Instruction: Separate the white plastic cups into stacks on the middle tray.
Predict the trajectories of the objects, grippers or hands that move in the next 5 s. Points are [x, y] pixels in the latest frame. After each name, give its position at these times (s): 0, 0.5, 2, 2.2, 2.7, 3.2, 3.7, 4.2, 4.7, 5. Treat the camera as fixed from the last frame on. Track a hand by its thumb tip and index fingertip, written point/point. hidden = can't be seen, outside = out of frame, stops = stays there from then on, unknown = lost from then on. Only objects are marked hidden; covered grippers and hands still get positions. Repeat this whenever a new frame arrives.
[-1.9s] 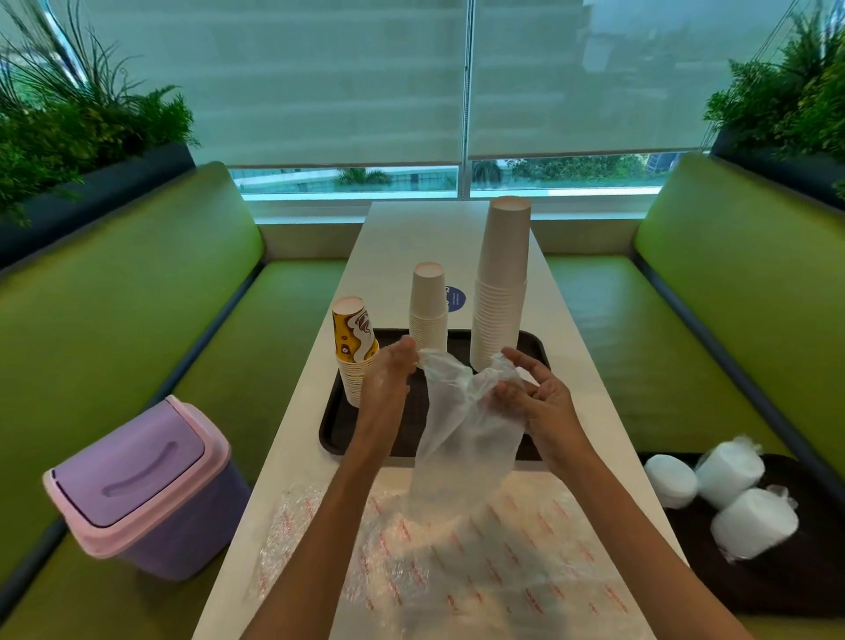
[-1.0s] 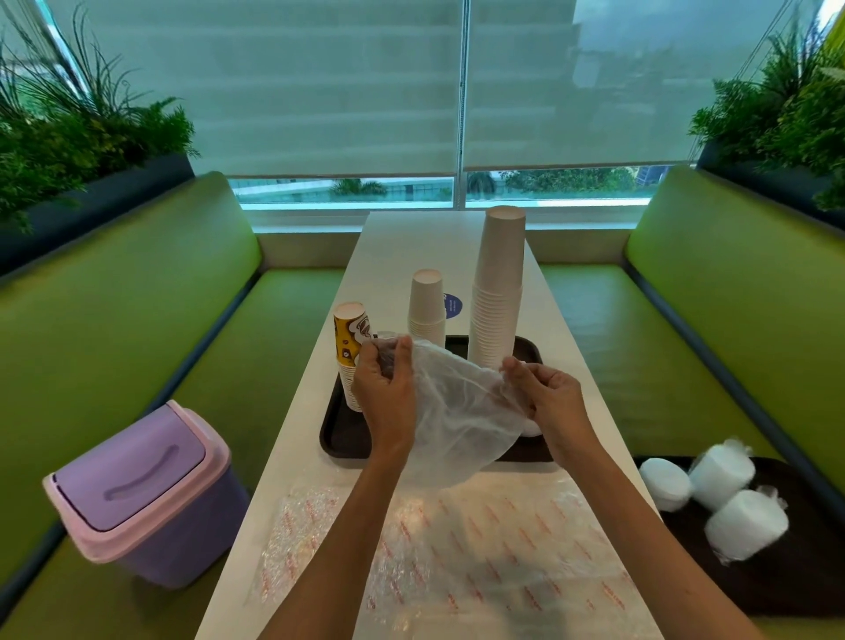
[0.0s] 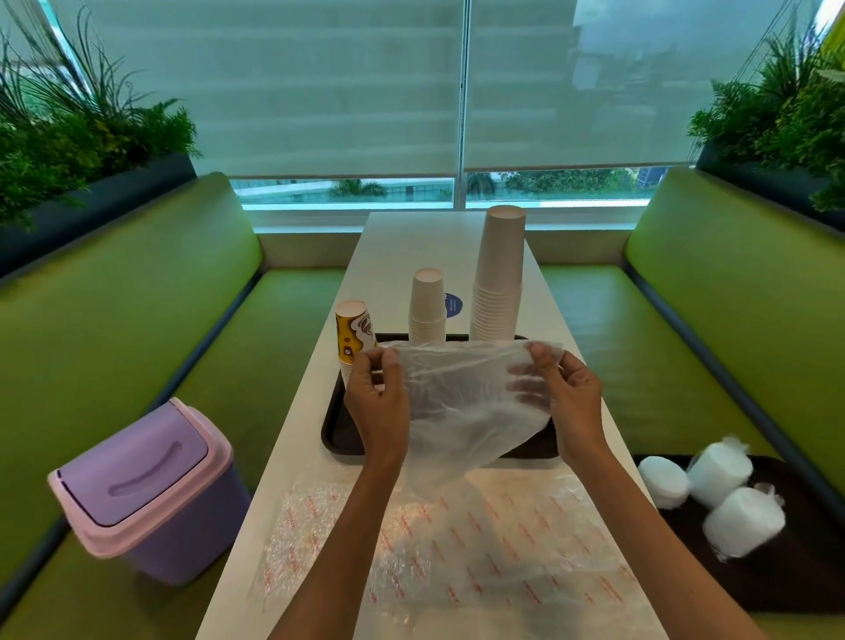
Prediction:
empty translucent plastic bag: [462, 412] [470, 386] [495, 431] [482, 419] [457, 411] [447, 426] [462, 418] [469, 406] [477, 404] [483, 416]
left hand: [386, 350]/[394, 356] [381, 319]/[387, 324] [469, 311]/[465, 321] [443, 299]/[443, 308] [402, 304]/[409, 316] [378, 318]/[388, 328] [365, 321]/[374, 334] [365, 310]/[374, 325] [367, 314]/[371, 330] [381, 358]/[395, 371]
right hand: [534, 345]/[523, 346] [561, 314]/[541, 310] [518, 358]/[509, 363] [566, 361]/[540, 403] [542, 378]/[508, 399] [529, 402]/[511, 424] [563, 363]/[556, 379] [563, 336]/[551, 347] [576, 340]/[571, 346] [578, 362]/[576, 367]

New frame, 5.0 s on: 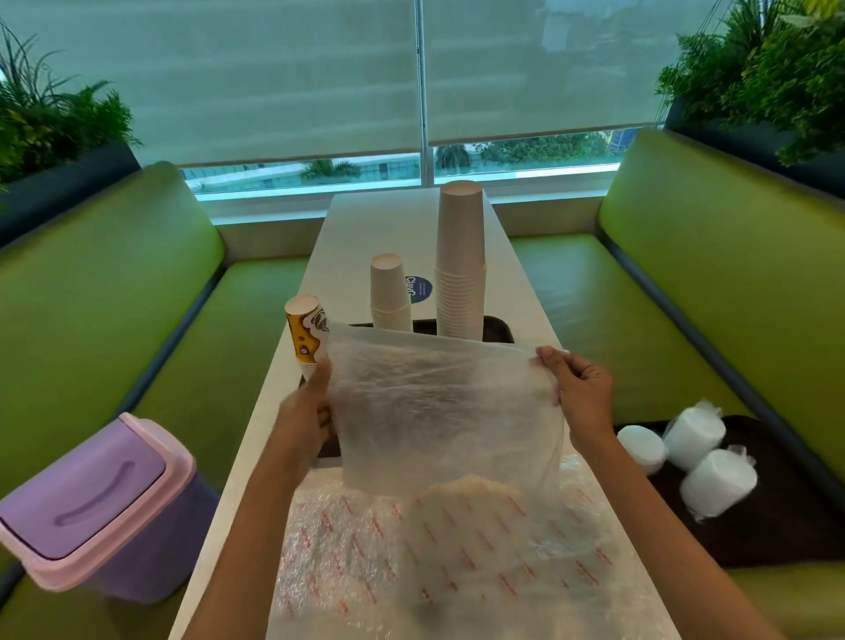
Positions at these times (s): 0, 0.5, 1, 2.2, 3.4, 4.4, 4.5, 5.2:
empty translucent plastic bag: [444, 413] [449, 510] [446, 535] [438, 558] [419, 552] stops
left hand: [328, 360]/[349, 371] [363, 466]/[369, 477] [355, 493]/[359, 526] [331, 526]/[331, 544] [345, 501]/[346, 473] [353, 512]/[345, 477] [354, 512]/[346, 476] [346, 554]/[347, 515]
right hand: [541, 347]/[539, 352] [527, 448]/[513, 469] [521, 481]/[519, 492] [525, 513]/[539, 553] [364, 504]/[371, 477] [441, 504]/[459, 458] [445, 502]/[464, 456] [367, 562]/[373, 532]

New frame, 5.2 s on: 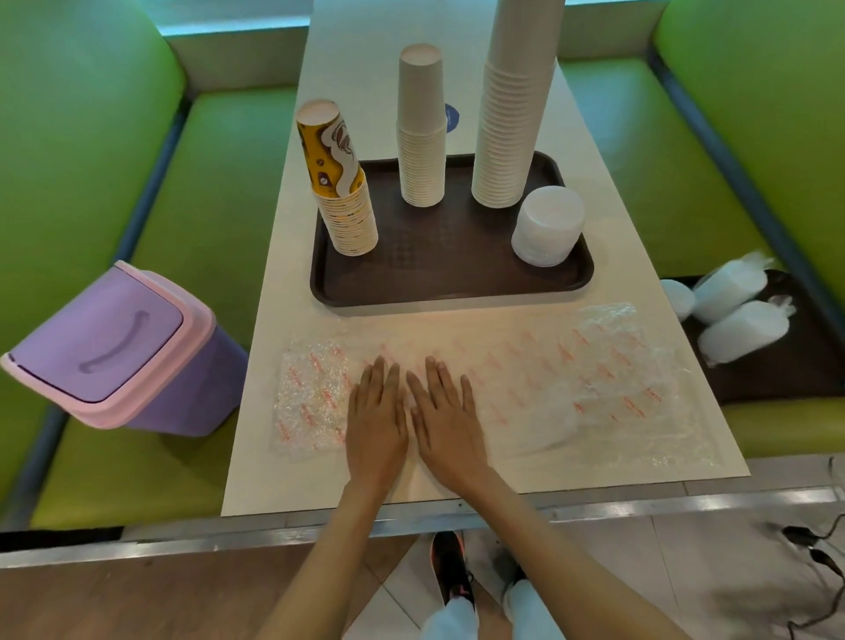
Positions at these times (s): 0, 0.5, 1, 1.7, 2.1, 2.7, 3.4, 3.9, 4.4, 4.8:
left hand: [395, 396]/[389, 363] [405, 397]/[390, 363] [511, 407]/[485, 359] [512, 402]/[490, 359] [511, 408]/[489, 358] [509, 406]/[489, 359] [510, 404]/[489, 359] [517, 412]/[490, 359] [515, 390]/[493, 363] [512, 376]/[500, 354]
right hand: [415, 403]/[416, 378] [480, 397]/[486, 349] [567, 399]/[581, 421] [540, 433]/[550, 434] [554, 426]/[571, 405] [556, 409]/[569, 405] [554, 402]/[557, 403] [596, 401]/[595, 401] [521, 386]/[517, 354] [552, 358]/[551, 341]

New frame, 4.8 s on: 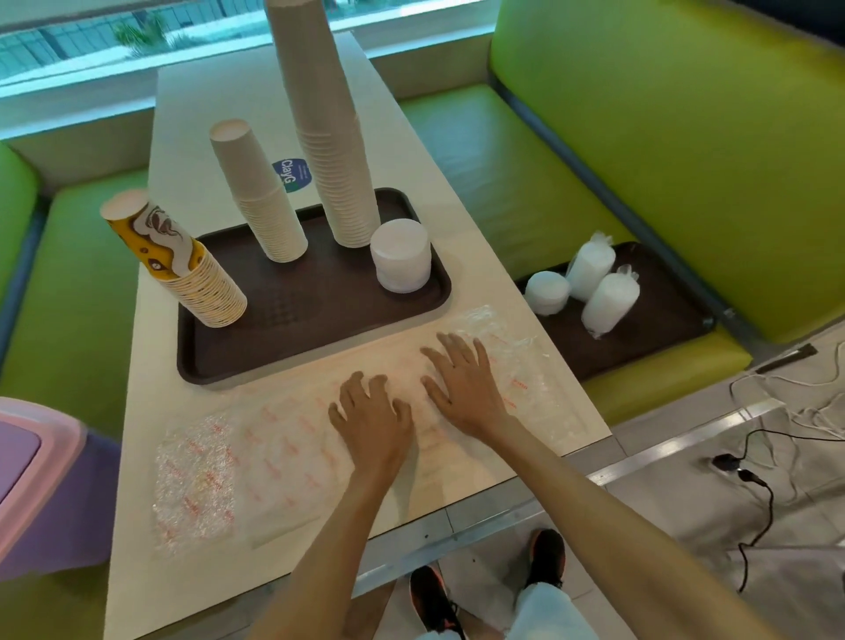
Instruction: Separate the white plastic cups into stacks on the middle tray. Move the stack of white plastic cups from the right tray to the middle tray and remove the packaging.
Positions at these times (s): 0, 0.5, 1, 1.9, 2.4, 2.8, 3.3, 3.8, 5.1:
short plastic-wrapped stack of white cups: [547, 292] [547, 292] [560, 281] [553, 289] [573, 215] [489, 269] [360, 335] [345, 338] [317, 318]
left hand: [394, 401]/[383, 382] [574, 283]/[574, 274] [562, 270]/[544, 262] [556, 273]/[540, 269] [588, 223]/[551, 201] [512, 284]/[461, 237] [377, 359]/[327, 297] [368, 358]/[310, 308] [315, 309]/[286, 287]
right hand: [423, 374]/[426, 357] [600, 270]/[593, 280] [575, 281]/[570, 291] [556, 285]/[566, 297] [607, 211]/[591, 203] [494, 190]/[481, 232] [319, 286]/[351, 284] [343, 238]/[346, 225] [308, 236]/[298, 246]

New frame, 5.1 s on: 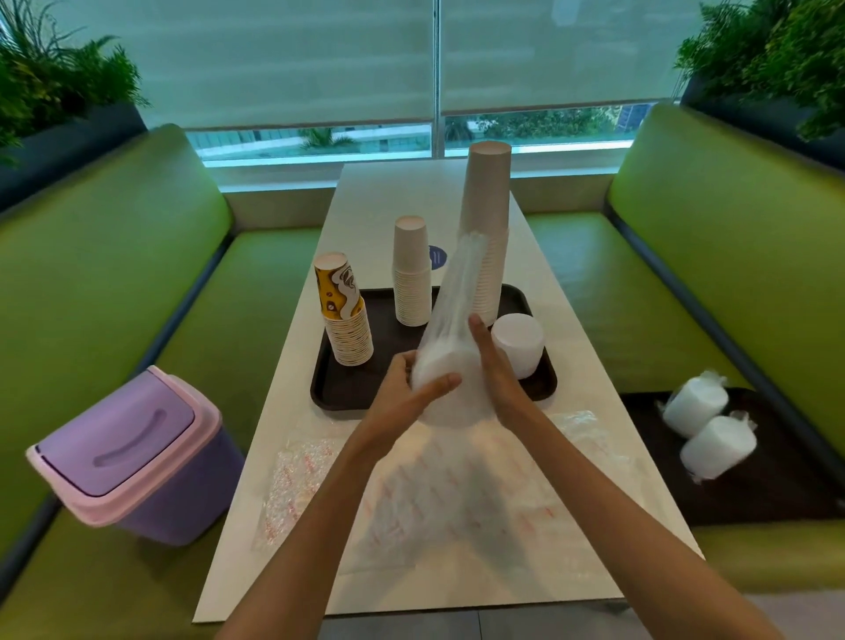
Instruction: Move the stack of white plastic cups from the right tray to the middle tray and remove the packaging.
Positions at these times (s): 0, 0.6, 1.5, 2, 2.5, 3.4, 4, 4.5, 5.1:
short plastic-wrapped stack of white cups: [453, 380] [451, 368] [460, 355] [483, 336] [469, 319] [482, 328] [466, 321] [446, 337] [475, 330]
left hand: [458, 373]/[429, 348] [427, 320]/[415, 333] [454, 320]/[431, 313] [475, 326]/[452, 326] [469, 295]/[428, 294] [504, 346]/[446, 327] [460, 320]/[435, 300] [459, 330]/[401, 309] [514, 328]/[429, 298]
right hand: [469, 315]/[460, 321] [461, 331]/[468, 319] [484, 277]/[475, 294] [501, 288]/[489, 301] [499, 304]/[487, 320] [512, 277]/[493, 302] [539, 311]/[471, 334] [498, 348]/[496, 349] [519, 305]/[493, 317]

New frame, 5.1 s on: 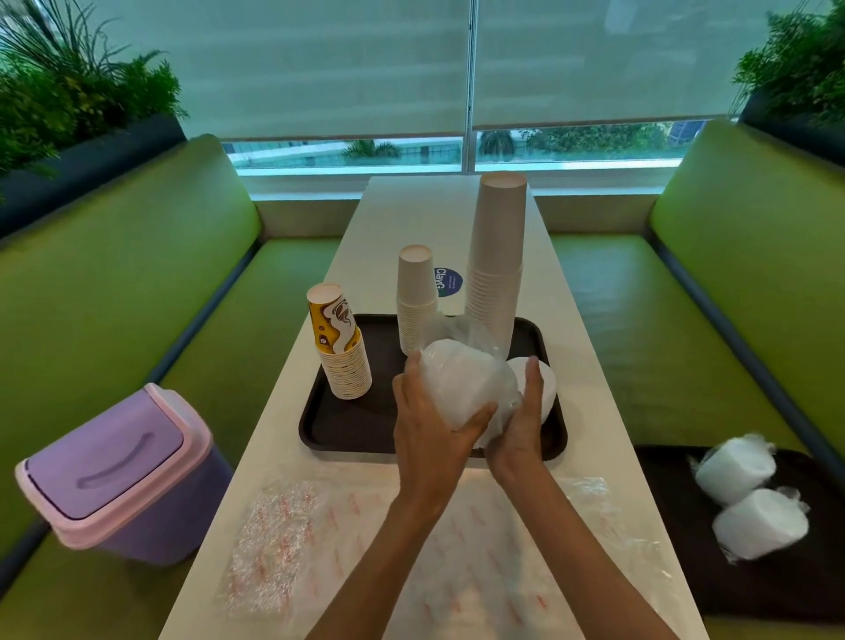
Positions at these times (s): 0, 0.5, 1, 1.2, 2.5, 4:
short plastic-wrapped stack of white cups: [467, 388] [475, 395] [465, 389] [472, 386] [468, 400] [488, 412]
left hand: [508, 397]/[419, 348] [463, 400]/[450, 363] [457, 389]/[435, 351] [462, 404]/[436, 349] [446, 384]/[447, 366] [474, 396]/[480, 371]
right hand: [522, 362]/[492, 371] [508, 368]/[468, 378] [499, 369]/[483, 367] [506, 357]/[475, 366] [496, 384]/[451, 378] [526, 393]/[491, 381]

